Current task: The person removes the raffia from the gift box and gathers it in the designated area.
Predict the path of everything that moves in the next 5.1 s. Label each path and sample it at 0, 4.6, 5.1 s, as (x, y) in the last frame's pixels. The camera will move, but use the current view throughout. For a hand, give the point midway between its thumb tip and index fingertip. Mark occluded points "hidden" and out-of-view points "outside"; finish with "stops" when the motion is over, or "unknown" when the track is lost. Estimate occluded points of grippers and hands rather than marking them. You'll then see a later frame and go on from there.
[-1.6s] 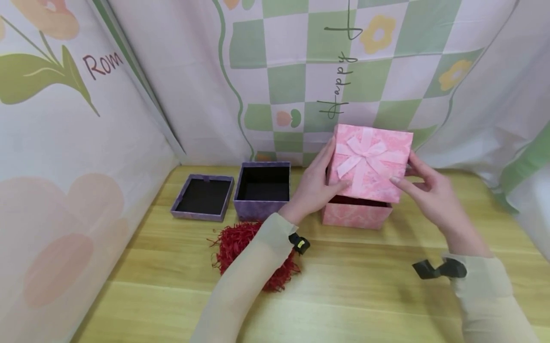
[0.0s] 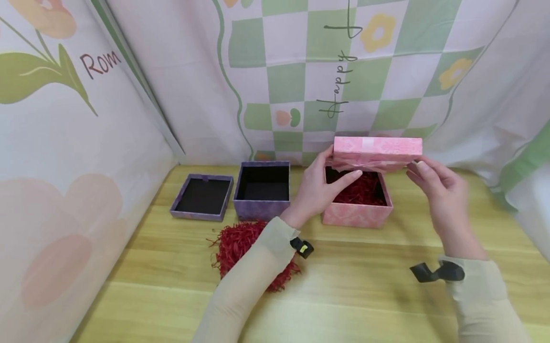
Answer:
pink gift box lid with bow: (376, 153) (421, 203) (421, 203)
left hand: (356, 157) (385, 171) (354, 177)

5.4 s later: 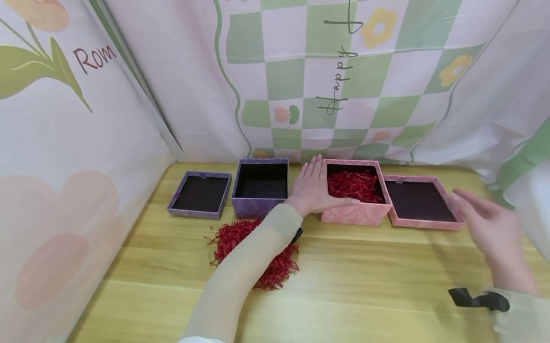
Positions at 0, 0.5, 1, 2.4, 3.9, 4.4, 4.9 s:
bunch of red raffia: (353, 186) (353, 186) (353, 186) (342, 185) stops
right hand: (466, 193) (435, 180) (391, 172) (348, 185) (348, 192) stops

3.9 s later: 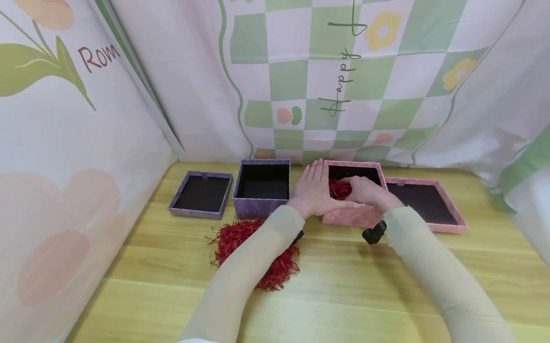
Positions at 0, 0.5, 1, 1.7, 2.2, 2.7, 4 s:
bunch of red raffia: (344, 190) (344, 190) (344, 190) (346, 183) (360, 177) (384, 172) (368, 264)
right hand: (350, 193) (350, 193) (349, 196) (353, 186) (365, 167) (389, 157) (366, 247)

